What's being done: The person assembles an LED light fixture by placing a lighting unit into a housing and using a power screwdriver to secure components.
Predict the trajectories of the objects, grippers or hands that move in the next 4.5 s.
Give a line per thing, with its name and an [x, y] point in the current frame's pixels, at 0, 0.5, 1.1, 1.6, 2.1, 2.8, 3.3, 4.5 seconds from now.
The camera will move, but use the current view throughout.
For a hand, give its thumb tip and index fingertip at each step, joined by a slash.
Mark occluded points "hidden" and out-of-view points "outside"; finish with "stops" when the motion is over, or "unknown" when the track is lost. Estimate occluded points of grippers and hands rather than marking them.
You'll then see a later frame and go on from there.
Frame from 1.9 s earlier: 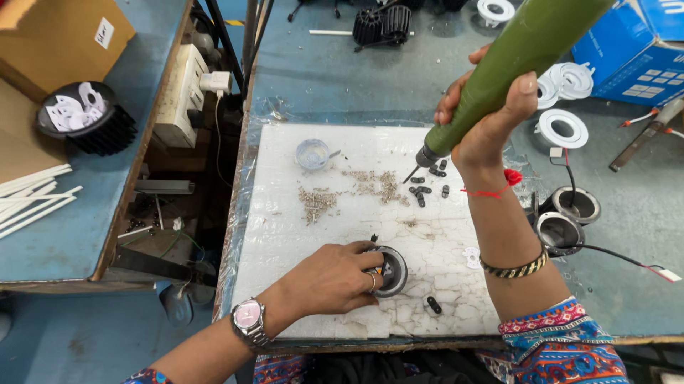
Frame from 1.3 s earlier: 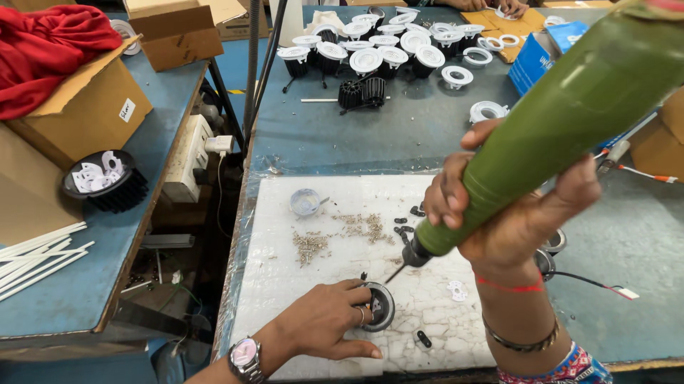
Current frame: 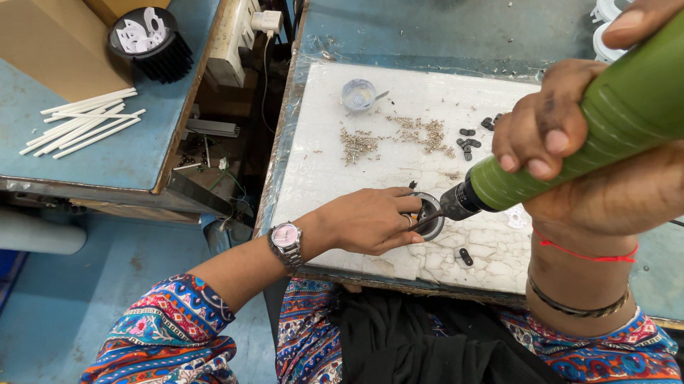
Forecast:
green power screwdriver: [601, 123] [597, 125] [594, 131] [592, 133] [598, 137] [577, 139] [580, 156] outside
black finned light housing with cable: [421, 217] [421, 218] [420, 218] [420, 217] [420, 220] [423, 220] [424, 223] [445, 225]
left hand: [420, 244]/[393, 233] [420, 245]/[398, 232] [420, 248]/[399, 233] [422, 252]/[403, 231] [410, 253]/[413, 234] [410, 252]/[408, 235] [412, 255]/[404, 237] [419, 176]/[418, 163]
right hand: outside/[587, 115] outside/[595, 98] outside/[587, 115] outside/[578, 120] outside/[573, 110] [682, 195]/[535, 129] outside/[541, 150] [679, 50]/outside

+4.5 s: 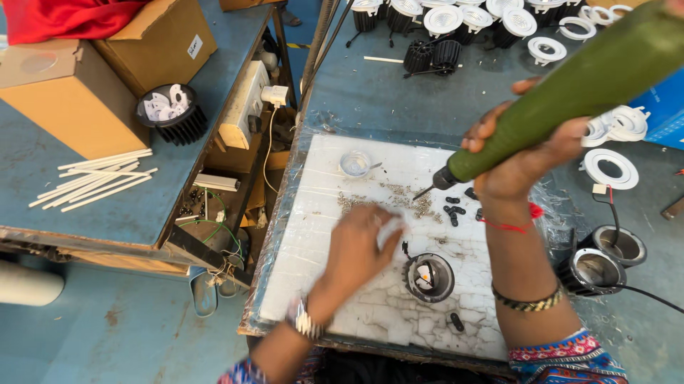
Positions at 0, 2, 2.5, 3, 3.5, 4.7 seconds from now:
green power screwdriver: [556, 101] hidden [563, 262] [549, 254] [575, 246] [577, 278]
black finned light housing with cable: [429, 277] [425, 282] [430, 286] [426, 285] [423, 288] [424, 291]
left hand: [403, 232]/[402, 220] [443, 319]/[434, 262] [410, 313]/[422, 301] [405, 315]/[417, 299] [402, 315]/[408, 301] [402, 317]/[409, 303]

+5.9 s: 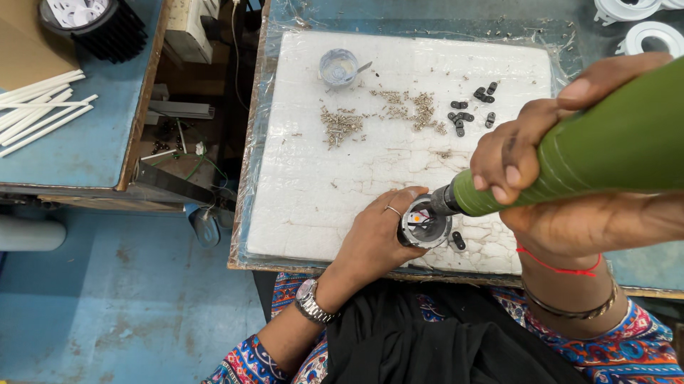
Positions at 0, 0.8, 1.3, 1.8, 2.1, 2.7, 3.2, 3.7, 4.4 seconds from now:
green power screwdriver: [598, 144] [652, 148] hidden hidden hidden hidden hidden hidden hidden
black finned light housing with cable: [425, 222] [420, 222] [420, 218] [416, 219] [460, 194] [495, 186] [521, 188] [545, 179] [548, 228]
left hand: [425, 246]/[423, 190] [432, 241]/[416, 191] [428, 246]/[424, 194] [428, 253]/[422, 215] [463, 234]/[468, 180] [479, 213]/[520, 151] [519, 199]/[550, 158] [533, 194]/[576, 161] [601, 259]/[622, 220]
right hand: outside/[567, 121] [667, 244]/[513, 140] outside [484, 179]/[480, 147] [481, 206]/[473, 178] [510, 209]/[518, 180] [510, 213]/[517, 195] [511, 214]/[526, 198] [486, 225]/[517, 194]

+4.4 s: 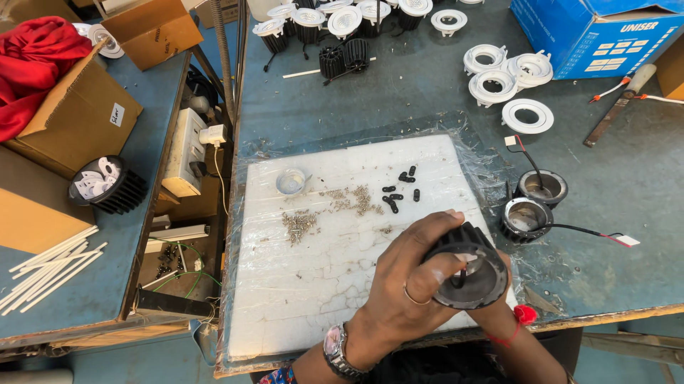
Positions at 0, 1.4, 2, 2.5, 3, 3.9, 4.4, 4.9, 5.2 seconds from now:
black finned light housing with cable: [466, 269] [470, 267] [472, 270] [481, 280] [494, 298] [492, 292] [473, 294] [441, 281] [442, 271]
left hand: [488, 286]/[461, 254] [486, 294]/[451, 254] [478, 289]/[459, 262] [482, 301]/[461, 270] [493, 301]/[469, 283] [499, 319]/[468, 287] [497, 333]/[453, 284] [463, 316]/[427, 274] [457, 306]/[432, 258]
right hand: [439, 277]/[454, 244] [462, 285]/[463, 259] [454, 272]/[462, 243] [477, 273]/[467, 255] [465, 281]/[453, 264] [458, 287]/[448, 270] [480, 283]/[467, 262] [437, 329]/[437, 284] [424, 326]/[430, 283]

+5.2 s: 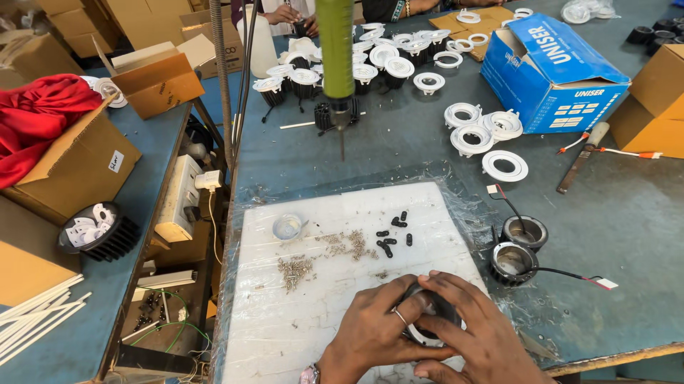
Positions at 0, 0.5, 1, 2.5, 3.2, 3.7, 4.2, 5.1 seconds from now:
black finned light housing with cable: [432, 313] [431, 313] [433, 315] [389, 288] [376, 314] [380, 324] [379, 321] [369, 313]
left hand: [448, 348]/[421, 299] [449, 345]/[425, 298] [449, 348]/[416, 311] [400, 330]/[390, 299] [359, 283]/[355, 280] [389, 351]/[371, 285] [397, 347]/[374, 286] [382, 341]/[370, 305]
right hand: [417, 370]/[421, 324] [421, 371]/[427, 323] [427, 380]/[433, 323] [404, 322]/[411, 250] [376, 342]/[382, 282] [392, 348]/[369, 311] [384, 302]/[391, 296] [406, 363]/[406, 355]

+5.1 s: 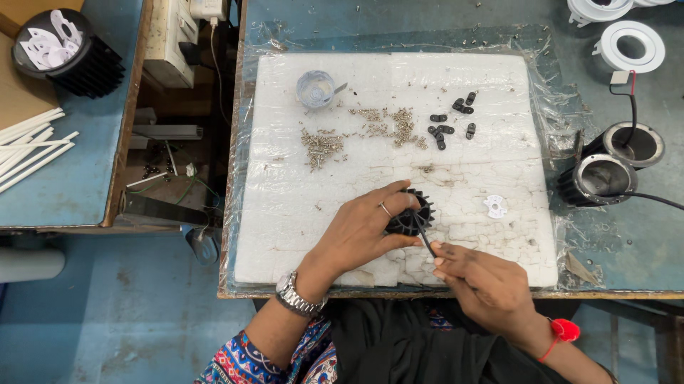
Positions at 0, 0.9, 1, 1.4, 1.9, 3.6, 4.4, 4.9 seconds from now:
small black cable clamp: [452, 253] [452, 253] [452, 253] [456, 257] [432, 192] hidden hidden hidden
left hand: [418, 243]/[412, 203] [419, 238]/[429, 208] [419, 235]/[429, 206] [421, 231]/[426, 210] [418, 222]/[423, 211] [411, 202]/[406, 204] [412, 207]/[408, 209] [412, 208]/[405, 210]
right hand: [442, 269]/[445, 263] [490, 158]/[489, 149] [489, 138]/[488, 131] [464, 262]/[447, 250] [446, 203]/[442, 187] outside outside outside

